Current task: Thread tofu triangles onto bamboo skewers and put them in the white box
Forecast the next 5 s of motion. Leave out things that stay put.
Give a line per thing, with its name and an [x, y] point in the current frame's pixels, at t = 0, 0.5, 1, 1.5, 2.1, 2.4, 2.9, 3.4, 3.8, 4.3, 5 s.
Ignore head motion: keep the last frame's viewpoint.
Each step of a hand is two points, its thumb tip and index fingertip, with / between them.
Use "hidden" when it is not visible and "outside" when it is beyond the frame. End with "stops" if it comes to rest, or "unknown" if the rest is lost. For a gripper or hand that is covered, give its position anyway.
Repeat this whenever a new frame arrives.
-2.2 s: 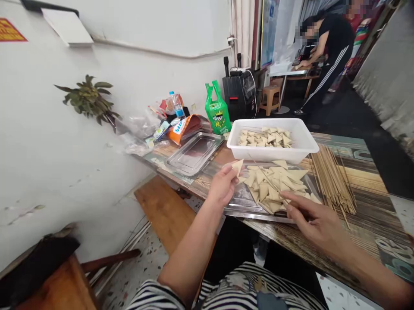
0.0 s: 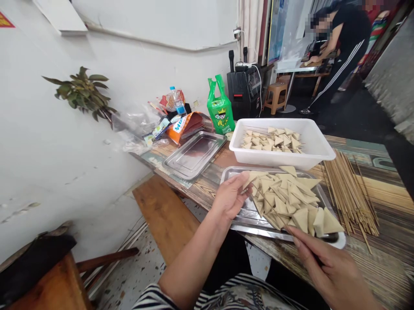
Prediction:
bamboo skewer: [270, 212] [271, 214] [274, 214] [282, 203] [287, 203] [286, 203] [281, 202] [282, 203] [280, 200] [277, 202] [268, 216]
tofu triangle: [250, 178] [255, 178] [268, 191] [297, 217] [296, 211] [295, 212] [292, 213] [293, 214] [291, 213] [290, 214] [280, 223]
tofu triangle: hidden hidden hidden hidden [244, 186] [242, 189] [238, 200] [232, 200] [230, 203] [232, 200] [233, 180]
left hand: [249, 175]/[248, 174] [252, 177]/[253, 175] [265, 188]/[267, 188] [295, 209]/[294, 212] [243, 189]/[242, 182] [241, 195]/[239, 188] [236, 206]/[236, 197] [233, 204]/[235, 196] [227, 210]/[229, 200] [233, 207]/[238, 196] [232, 176]/[234, 174]
right hand: [300, 245]/[287, 227] [300, 247]/[287, 230] [300, 245]/[289, 230] [303, 237]/[294, 227] [306, 230]/[296, 223] [305, 230]/[296, 223] [302, 231]/[292, 224] [303, 232]/[293, 224] [301, 231]/[292, 224] [299, 233]/[289, 226] [294, 243]/[282, 233]

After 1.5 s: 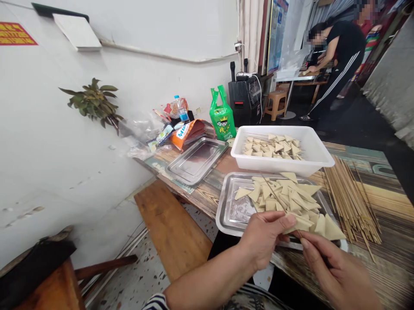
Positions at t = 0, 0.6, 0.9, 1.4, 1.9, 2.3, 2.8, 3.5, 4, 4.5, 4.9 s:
bamboo skewer: [283, 209] [288, 209] [287, 209] [282, 208] [283, 209] [281, 207] [278, 209] [269, 222] stops
tofu triangle: [298, 224] [297, 218] [296, 218] [294, 219] [294, 221] [293, 220] [291, 221] [282, 230] stops
tofu triangle: hidden [245, 192] [243, 195] [239, 206] [233, 205] [231, 209] [233, 206] [235, 186] [236, 185] [237, 186] [240, 186]
left hand: [295, 215]/[295, 218] [245, 195]/[243, 188] [242, 201]/[240, 194] [237, 212]/[238, 203] [234, 210]/[237, 202] [229, 216]/[230, 206] [234, 213]/[240, 202] [234, 182]/[236, 180] [234, 182]/[236, 183] [236, 182]/[237, 184] [238, 182]/[239, 184]
right hand: [305, 244]/[295, 234] [307, 237]/[298, 229] [307, 237]/[297, 230] [304, 238]/[294, 231] [305, 239]/[294, 231] [302, 238]/[293, 231] [300, 240]/[291, 232] [296, 250]/[284, 240] stops

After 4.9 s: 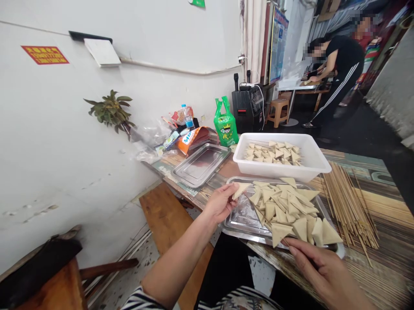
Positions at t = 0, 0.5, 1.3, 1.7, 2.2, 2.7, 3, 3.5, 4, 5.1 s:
bamboo skewer: [268, 223] [269, 224] [272, 223] [273, 223] [276, 220] [288, 213] [292, 209] [289, 211] [285, 215] [282, 217]
tofu triangle: [279, 232] [280, 232] [283, 231] [282, 231] [283, 229] [294, 220] [297, 217] [295, 218] [292, 222] [290, 224]
tofu triangle: [241, 189] [246, 188] [254, 189] [256, 190] [269, 205] [284, 205] [289, 202] [285, 205] [281, 208] [278, 209]
tofu triangle: hidden hidden hidden hidden hidden hidden [256, 199] [253, 196] [249, 195] [243, 182]
left hand: [239, 185]/[241, 187] [244, 182]/[244, 184] [250, 184]/[251, 184] [252, 185]/[254, 186] [265, 197]/[269, 199] [262, 193]/[262, 188] [262, 207]/[260, 198] [251, 197]/[254, 200] [251, 197]/[248, 190] [242, 181]/[244, 180]
right hand: [292, 251]/[282, 243] [293, 253]/[282, 242] [295, 254]/[285, 242] [295, 253]/[286, 241] [294, 249]/[284, 238] [303, 241]/[295, 232] [307, 237]/[298, 229] [304, 237]/[294, 231] [300, 240]/[292, 232] [298, 241]/[288, 232]

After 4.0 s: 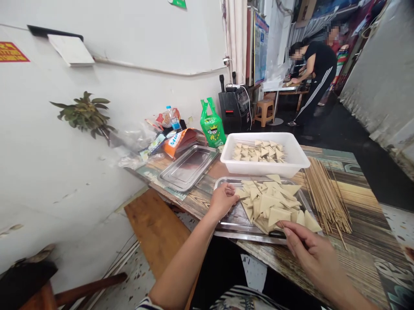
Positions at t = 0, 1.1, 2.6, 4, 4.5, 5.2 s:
bamboo skewer: [272, 210] [268, 212] [257, 221] [259, 218] [264, 216] [271, 212]
tofu triangle: [278, 216] [276, 218] [267, 226] [268, 226] [272, 223] [276, 220]
tofu triangle: [267, 204] [265, 205] [255, 215] [258, 214] [262, 210] [268, 206]
tofu triangle: [238, 194] [231, 182] [232, 186] [238, 188] [248, 191] [257, 190]
left hand: [240, 196]/[237, 189] [230, 181]/[232, 179] [230, 183]/[231, 183] [236, 184]/[237, 182] [243, 186]/[246, 183] [240, 186]/[236, 175]
right hand: [285, 232]/[278, 226] [283, 234]/[275, 226] [277, 242]/[269, 236] [280, 244]/[272, 234] unknown

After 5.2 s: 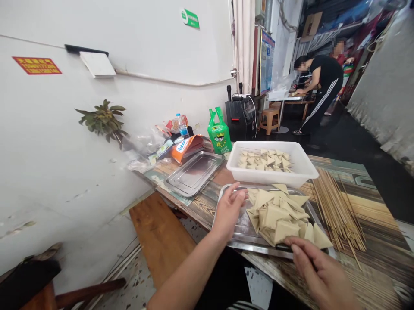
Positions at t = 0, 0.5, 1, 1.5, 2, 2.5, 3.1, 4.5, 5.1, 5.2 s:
bamboo skewer: [278, 222] [272, 222] [271, 220] [268, 222] [267, 221] [291, 173] [258, 159] hidden hidden hidden
tofu triangle: [283, 231] [278, 233] [278, 231] [276, 232] [276, 231] [301, 180] hidden hidden hidden hidden
tofu triangle: [274, 215] [269, 217] [268, 217] [267, 215] [266, 215] [285, 170] [263, 163] hidden hidden hidden
tofu triangle: [263, 199] [259, 199] [256, 197] [253, 200] [252, 199] [273, 157] [252, 162] hidden hidden hidden
left hand: [246, 193]/[242, 183] [262, 199]/[265, 201] [262, 206]/[267, 204] [271, 217]/[272, 215] [270, 215]/[270, 213] [257, 212]/[259, 214] [253, 214]/[255, 217] [251, 216]/[254, 216] [259, 205]/[257, 199] [260, 205]/[259, 198]
right hand: [294, 249]/[287, 238] [290, 252]/[280, 244] [290, 251]/[281, 243] [290, 252]/[280, 244] [289, 251]/[279, 242] [313, 193]/[306, 193] [267, 164]/[268, 166] unknown

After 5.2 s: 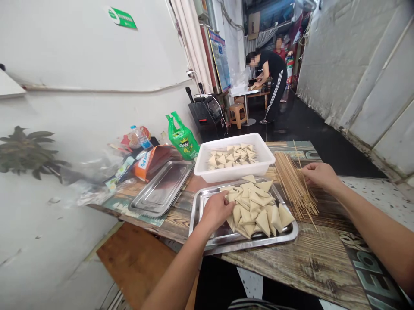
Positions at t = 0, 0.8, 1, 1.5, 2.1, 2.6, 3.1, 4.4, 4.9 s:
bamboo skewer: [300, 165] [241, 196] [239, 217] [240, 217] [241, 215] [241, 216] [242, 216] [254, 200] [251, 195]
tofu triangle: [232, 197] [221, 198] [217, 196] [216, 196] [221, 196] [222, 196] [225, 199] [248, 193] [248, 189]
tofu triangle: hidden hidden hidden hidden hidden hidden hidden [222, 196] [229, 188]
left hand: [233, 202]/[232, 195] [219, 200]/[218, 193] [215, 198]/[214, 193] [212, 194]/[212, 195] [217, 196]/[216, 196] [216, 193]/[218, 192] [219, 195]/[222, 195] [230, 194]/[231, 188] [229, 192]/[232, 190]
right hand: [302, 169]/[298, 173] [263, 217]/[254, 211] [259, 234]/[248, 226] [261, 235]/[247, 224] [261, 236]/[247, 226] [262, 237]/[248, 225] [262, 237]/[249, 225] [265, 215]/[260, 211] [264, 211]/[256, 213]

